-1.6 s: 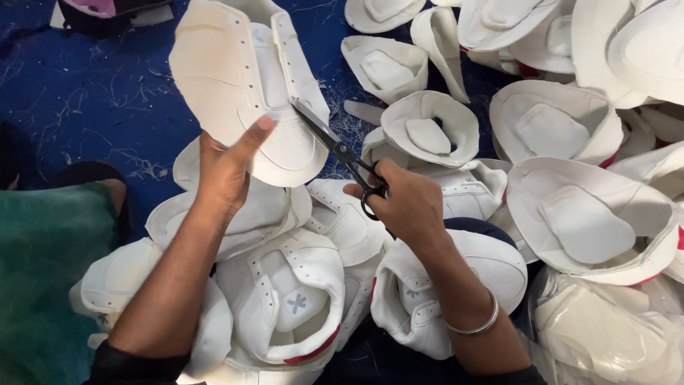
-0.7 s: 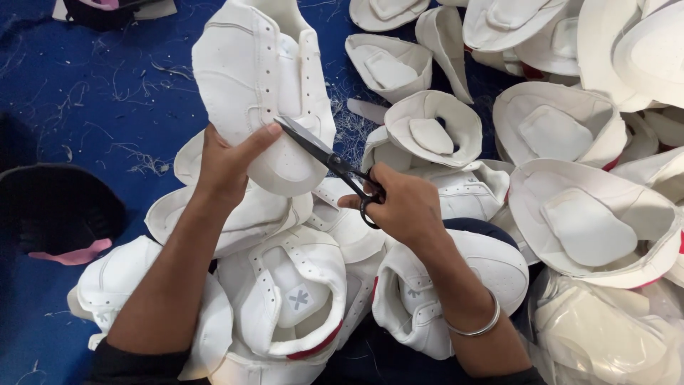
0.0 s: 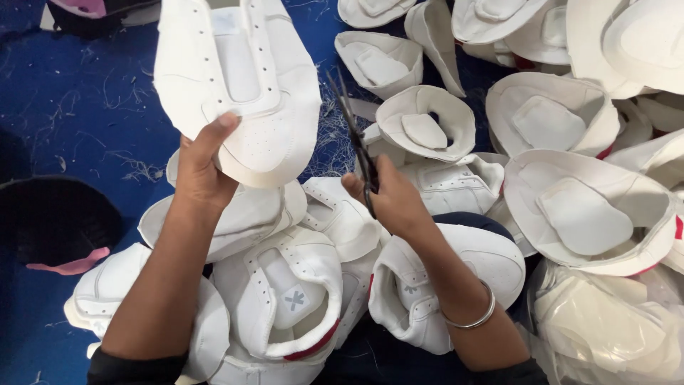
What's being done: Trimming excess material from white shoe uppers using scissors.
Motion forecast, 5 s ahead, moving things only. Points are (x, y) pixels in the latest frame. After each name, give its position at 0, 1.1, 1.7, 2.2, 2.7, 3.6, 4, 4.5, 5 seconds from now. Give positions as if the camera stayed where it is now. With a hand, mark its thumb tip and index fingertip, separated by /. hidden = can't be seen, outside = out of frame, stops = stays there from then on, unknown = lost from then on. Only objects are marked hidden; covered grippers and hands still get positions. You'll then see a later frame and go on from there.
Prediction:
black-handled scissors: (357, 144) (358, 131) (404, 115) (434, 123) (397, 127) (345, 140) (366, 122) stops
white shoe upper: (239, 86) (264, 85) (279, 103) (354, 116) (311, 119) (266, 95) (278, 98) (260, 97) (255, 98)
left hand: (234, 120)/(226, 90) (265, 141)/(260, 107) (300, 162)/(298, 140) (302, 167)/(307, 161) (288, 139)/(288, 130) (254, 116)/(251, 107) (263, 122)/(264, 114) (252, 117)/(246, 109) (248, 119)/(243, 104)
right hand: (344, 178)/(374, 183) (372, 162)/(351, 190) (366, 159)/(365, 168) (382, 165)/(368, 147) (349, 181)/(355, 165) (364, 175)/(352, 197) (388, 172)/(362, 187) (399, 175)/(366, 187) (382, 178)/(361, 188)

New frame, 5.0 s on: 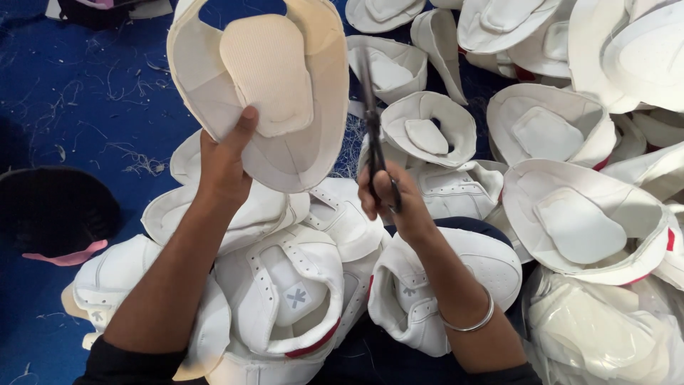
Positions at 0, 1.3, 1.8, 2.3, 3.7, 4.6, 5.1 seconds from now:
black-handled scissors: (372, 122) (370, 125) (372, 124) (352, 141) (365, 134) (353, 144) (366, 133)
white shoe upper: (260, 91) (275, 98) (282, 100) (269, 92) (272, 97) (264, 87) (273, 92)
left hand: (252, 112)/(246, 97) (268, 122)/(263, 105) (273, 124)/(267, 107) (261, 115)/(254, 99) (263, 121)/(259, 105) (257, 113)/(245, 96) (263, 117)/(256, 99)
right hand: (387, 177)/(364, 186) (356, 173)/(376, 176) (374, 171)/(379, 171) (360, 187)/(362, 191) (379, 187)/(369, 189) (392, 186)/(367, 207) (383, 178)/(374, 195)

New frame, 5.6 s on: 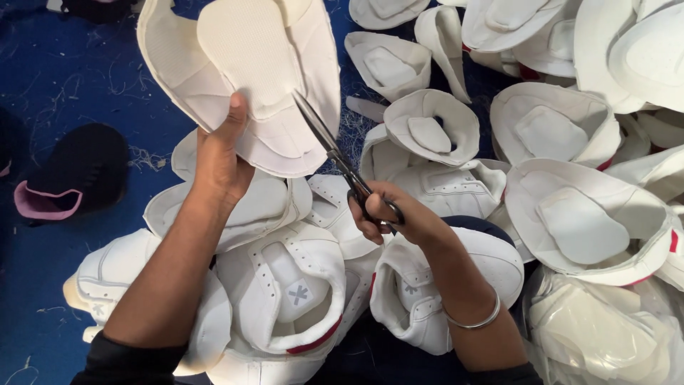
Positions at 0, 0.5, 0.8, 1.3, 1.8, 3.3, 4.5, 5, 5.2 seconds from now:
black-handled scissors: (338, 158) (327, 168) (328, 166) (333, 158) (340, 154) (462, 127) (636, 177) (467, 110) (389, 123)
white shoe upper: (246, 77) (264, 81) (261, 81) (245, 74) (246, 72) (333, 141) hidden hidden (517, 22)
white shoe upper: (240, 211) (240, 211) (240, 211) (240, 211) (240, 211) (240, 211) (240, 211) (256, 222) (271, 225)
left hand: (241, 99)/(232, 88) (261, 108)/(250, 87) (276, 117)/(257, 86) (266, 110)/(248, 81) (270, 112)/(247, 83) (279, 124)/(284, 105) (303, 200)/(268, 184) (306, 191)/(301, 196) (330, 206)/(317, 207)
right hand: (379, 199)/(362, 218) (369, 202)/(359, 225) (363, 203)/(363, 222) (373, 194)/(356, 221) (395, 172)/(370, 212) (411, 163)/(388, 126) (640, 178)/(655, 147) (423, 136)/(416, 138) (368, 156)/(359, 172)

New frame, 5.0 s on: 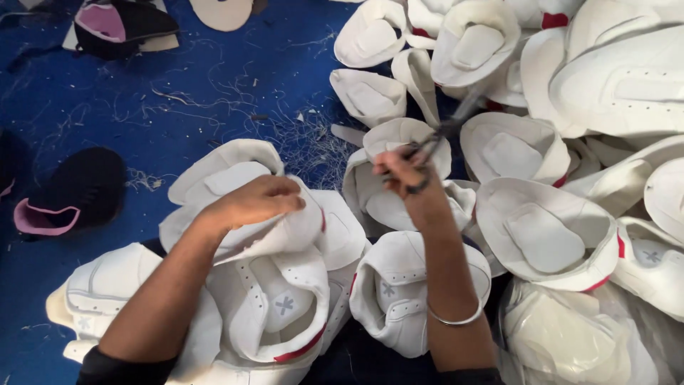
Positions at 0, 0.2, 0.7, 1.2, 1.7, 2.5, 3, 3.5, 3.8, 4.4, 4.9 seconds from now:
black-handled scissors: (440, 134) (376, 143) (360, 163) (352, 154) (348, 148) (333, 152) (361, 144) (401, 154) (414, 149) (337, 149) (338, 175)
white shoe upper: (256, 225) (269, 228) (278, 205) (273, 225) (267, 222) (261, 215) (268, 223) (276, 229) (273, 230) (271, 226) (272, 223)
white shoe upper: (224, 171) (224, 171) (224, 171) (224, 171) (321, 163) (294, 58) hidden (454, 118) (461, 122) (369, 87) (249, 59)
left hand: (302, 202)/(296, 208) (323, 214)/(310, 217) (283, 170)/(286, 154) (282, 192)/(270, 191) (260, 195)/(231, 182) (203, 104)/(198, 97) (265, 132)/(262, 128) (273, 168)/(280, 144) (280, 170)/(277, 152) (246, 123)/(247, 123) (231, 109)/(233, 112)
right hand: (404, 155)/(399, 156) (357, 171)/(349, 187) (335, 204)/(338, 195) (344, 195)/(343, 195) (338, 186)/(351, 193) (327, 190)/(340, 194) (332, 184)/(342, 174) (360, 174)/(350, 174) (373, 160)/(364, 163) (336, 183)/(341, 187) (342, 206)/(365, 204)

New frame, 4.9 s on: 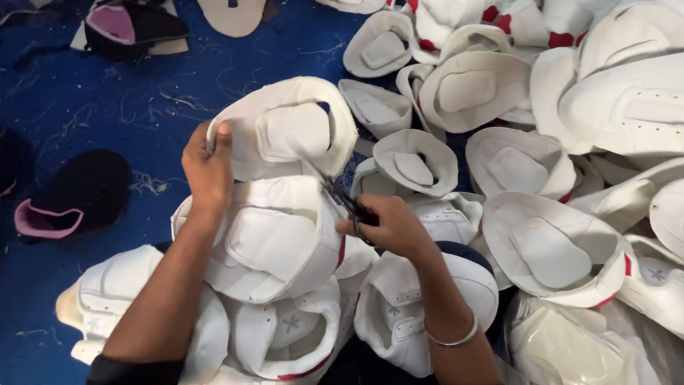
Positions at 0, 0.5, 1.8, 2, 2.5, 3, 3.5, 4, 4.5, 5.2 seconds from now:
black-handled scissors: (336, 192) (331, 207) (322, 207) (320, 208) (326, 207) (333, 201) (406, 159) (448, 161) (423, 165) (353, 160)
white shoe upper: (267, 240) (258, 241) (263, 240) (260, 239) (262, 237) (254, 234) stops
white shoe upper: (283, 130) (308, 154) (267, 127) (268, 131) (270, 125) (284, 104) (335, 125) (364, 145) (357, 142) (288, 116)
left hand: (228, 124)/(229, 126) (257, 143)/(258, 134) (201, 128)/(209, 129) (204, 134)/(213, 132) (204, 133)/(213, 132) (209, 125)/(219, 123) (278, 160)/(276, 144) (307, 181)/(293, 142) (316, 204)/(315, 177) (285, 175)/(285, 144)
right hand: (340, 224)/(361, 221) (341, 244)/(371, 236) (325, 249)/(361, 237) (325, 248)/(364, 239) (332, 245)/(371, 234) (331, 234)/(352, 233) (410, 174)/(369, 192) (385, 186)/(386, 173) (373, 194)/(370, 192) (350, 194)/(363, 196)

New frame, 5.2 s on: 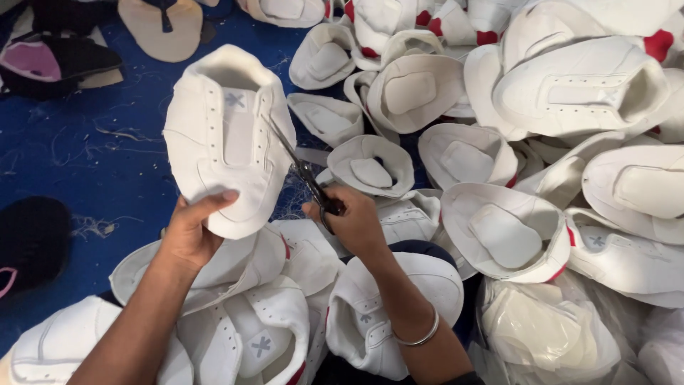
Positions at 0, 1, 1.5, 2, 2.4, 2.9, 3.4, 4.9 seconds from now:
black-handled scissors: (305, 173) (286, 189) (289, 190) (282, 194) (296, 180) (297, 184) (290, 194) (291, 198)
white shoe upper: (230, 139) (197, 132) (200, 131) (218, 137) (211, 133) (195, 127) (203, 131) (201, 137)
left hand: (234, 199)/(232, 167) (211, 187)/(204, 154) (215, 187)/(209, 156) (228, 193)/(223, 161) (215, 187)/(213, 153) (191, 178)/(187, 142) (193, 179)/(197, 149) (183, 176)/(192, 147)
right hand: (305, 208)/(320, 207) (297, 217)/(322, 204) (294, 217)/(324, 215) (287, 226)/(321, 214) (290, 216)/(324, 214) (295, 216)/(333, 199) (304, 216)/(326, 212) (291, 229)/(333, 217)

